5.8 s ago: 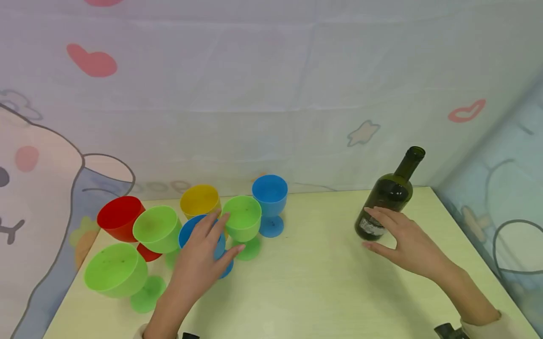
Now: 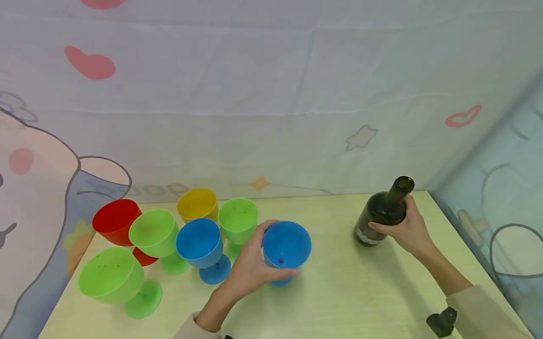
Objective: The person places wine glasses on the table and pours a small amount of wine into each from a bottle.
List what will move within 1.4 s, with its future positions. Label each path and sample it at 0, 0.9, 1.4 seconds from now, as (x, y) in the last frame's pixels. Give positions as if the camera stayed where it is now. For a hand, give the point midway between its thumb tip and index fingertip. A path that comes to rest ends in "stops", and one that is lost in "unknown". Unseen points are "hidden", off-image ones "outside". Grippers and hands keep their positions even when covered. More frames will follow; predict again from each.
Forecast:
dark green wine bottle: (383, 213) (357, 226) (367, 240)
right hand: (375, 207) (351, 227) (351, 234)

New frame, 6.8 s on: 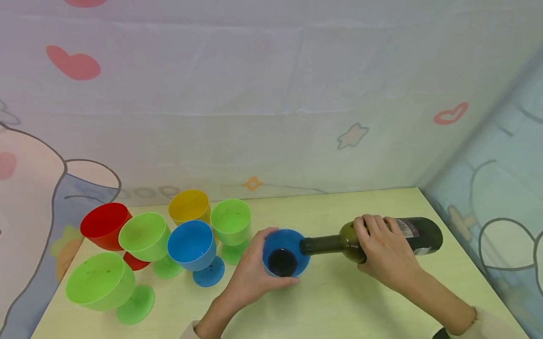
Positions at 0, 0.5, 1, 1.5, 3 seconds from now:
blue plastic goblet: (285, 255) (282, 250) (278, 248) (283, 241) hidden
dark green wine bottle: (375, 239) (372, 241) (378, 232) (385, 231) hidden
left hand: (285, 247) (281, 241) (277, 238) (281, 230) unknown
right hand: (352, 236) (353, 237) (365, 221) (375, 218) unknown

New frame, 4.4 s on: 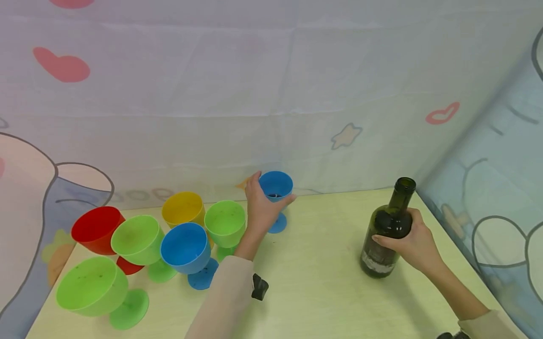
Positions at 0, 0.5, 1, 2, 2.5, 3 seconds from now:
left hand: (275, 182) (266, 191) (240, 206) (230, 214) (230, 215) unknown

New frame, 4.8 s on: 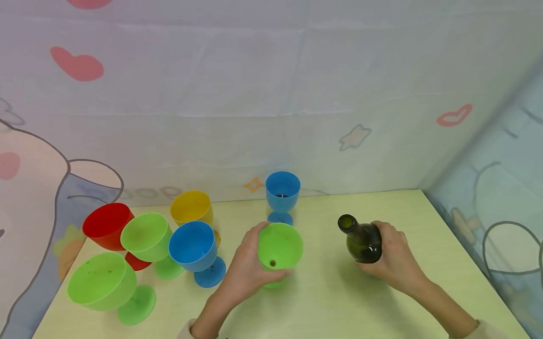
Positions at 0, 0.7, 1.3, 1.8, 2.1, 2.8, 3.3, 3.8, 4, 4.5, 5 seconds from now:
dark green wine bottle: (363, 241) (370, 251) (375, 244) (380, 239) (382, 238) (388, 231) (389, 227) stops
left hand: (277, 241) (283, 247) stops
right hand: (357, 239) (351, 246) (353, 240) (355, 236) (356, 237) (359, 230) (358, 227) stops

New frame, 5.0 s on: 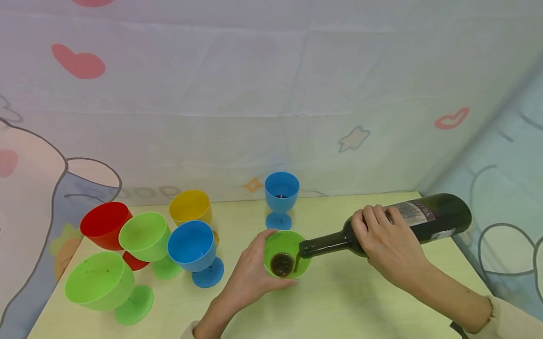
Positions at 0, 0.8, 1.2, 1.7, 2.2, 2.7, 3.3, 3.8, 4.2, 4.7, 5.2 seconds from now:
green plastic goblet: (287, 256) (287, 256) (287, 256) (285, 257) (284, 257) (280, 253) (276, 251) (278, 244) (278, 237) (283, 231) (284, 226)
dark green wine bottle: (390, 226) (390, 226) (389, 230) (383, 238) (374, 249) (371, 251) (374, 241) (378, 241) (381, 240) stops
left hand: (284, 249) (285, 248) (285, 249) (284, 249) (283, 250) (278, 246) (274, 242) (275, 233) (276, 225) (280, 218) (282, 213)
right hand: (357, 226) (357, 224) (357, 230) (355, 238) (352, 244) (352, 245) (363, 233) (367, 230) (369, 229) stops

